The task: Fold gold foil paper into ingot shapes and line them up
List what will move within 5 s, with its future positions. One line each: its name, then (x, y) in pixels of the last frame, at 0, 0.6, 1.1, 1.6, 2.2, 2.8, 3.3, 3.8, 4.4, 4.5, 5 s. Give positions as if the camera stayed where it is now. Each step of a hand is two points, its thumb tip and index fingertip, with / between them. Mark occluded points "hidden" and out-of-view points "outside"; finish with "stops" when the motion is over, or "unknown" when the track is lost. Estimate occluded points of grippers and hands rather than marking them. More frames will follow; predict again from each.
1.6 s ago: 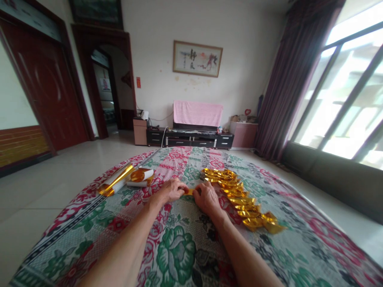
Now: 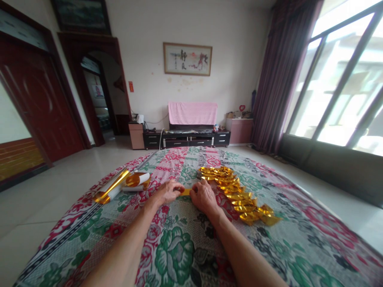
gold foil paper sheet: (186, 192) (187, 192) (187, 192) (189, 184) (188, 185) (184, 188) (186, 189) (188, 187) (185, 187) (186, 185) (191, 180)
left hand: (178, 193)/(185, 189) (183, 191)/(182, 189) (182, 191)/(183, 190) (182, 186)/(184, 183) (184, 180)/(183, 187) (181, 182)/(180, 188) (184, 185)/(183, 190) (184, 182)/(184, 188) (181, 178)/(183, 180) (180, 177)/(182, 176) (184, 185)/(188, 180)
right hand: (194, 190)/(194, 191) (194, 190)/(194, 191) (194, 190)/(194, 186) (196, 185)/(196, 180) (198, 181)/(195, 178) (196, 184)/(192, 180) (196, 183)/(193, 178) (197, 184)/(194, 177) (195, 193)/(187, 187) (196, 192)/(188, 185) (198, 186)/(194, 179)

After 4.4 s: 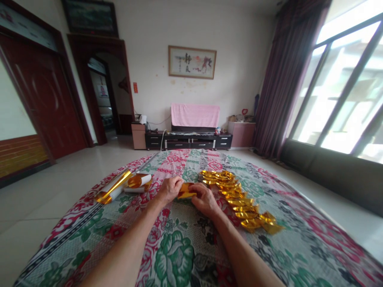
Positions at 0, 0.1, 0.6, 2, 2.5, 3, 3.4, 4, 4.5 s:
gold foil paper sheet: (187, 191) (188, 188) (193, 183) (192, 181) (192, 180) (193, 184) (192, 185) stops
left hand: (182, 181)/(184, 183) (181, 180)/(184, 179) (185, 188)/(189, 183) (188, 186)/(191, 185) (189, 184)/(190, 183) (187, 187)/(189, 187) (185, 189)/(187, 187) (189, 184)/(190, 177) (190, 184)/(193, 180)
right hand: (196, 197)/(188, 190) (197, 196)/(190, 188) (199, 190)/(195, 182) (196, 187)/(193, 185) (197, 186)/(195, 188) (199, 184)/(200, 184) (198, 185)/(198, 180) (194, 187)/(194, 180) (194, 187)/(194, 180)

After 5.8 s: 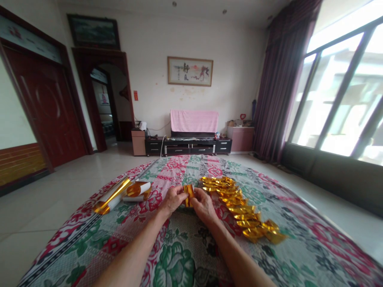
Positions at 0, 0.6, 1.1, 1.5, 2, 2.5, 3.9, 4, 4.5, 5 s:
gold foil paper sheet: (189, 195) (191, 201) stops
left hand: (189, 194)/(192, 190) (189, 199)/(192, 197) (189, 199)/(192, 197) (190, 198)/(194, 198) (189, 198)/(193, 200) (191, 201)/(195, 199) stops
right hand: (192, 198)/(189, 192) (195, 193)/(192, 191) (194, 196)/(190, 192) (195, 196)/(191, 193) (193, 194)/(190, 194) (194, 190)/(192, 195) stops

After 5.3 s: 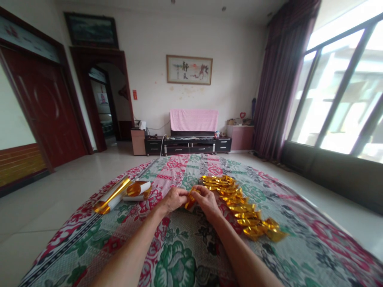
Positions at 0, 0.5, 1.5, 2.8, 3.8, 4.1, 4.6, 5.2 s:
left hand: (189, 199)/(194, 199) (189, 200)/(194, 198) (190, 191)/(191, 194) (189, 189)/(188, 196) (189, 190)/(189, 196) (191, 190)/(191, 196) (191, 196)/(194, 194) (191, 197)/(194, 196)

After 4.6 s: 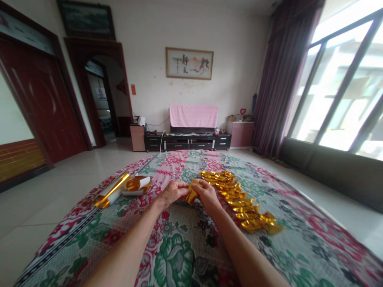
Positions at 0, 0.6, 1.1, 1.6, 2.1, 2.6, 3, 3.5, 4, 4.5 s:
left hand: (190, 191)/(193, 189) (191, 192)/(193, 190) (192, 191)/(193, 192) stops

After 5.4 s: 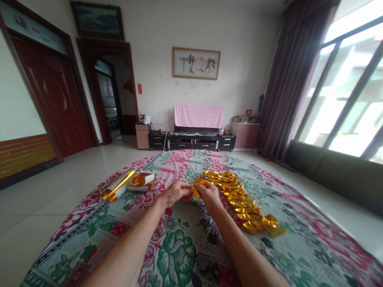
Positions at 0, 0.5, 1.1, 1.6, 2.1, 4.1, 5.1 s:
gold foil paper sheet: (197, 188) (198, 188) (196, 191) (193, 194) (192, 191) stops
left hand: (195, 192)/(196, 192) (193, 193)/(196, 192) (193, 187)/(192, 188) (194, 187)/(192, 191) (190, 182)/(190, 185) (191, 184)/(190, 185) (193, 185)/(192, 187)
right hand: (195, 184)/(196, 185) (196, 184)/(196, 185) (194, 187)/(195, 189) (190, 191)/(192, 188) (199, 183)/(192, 184) unknown

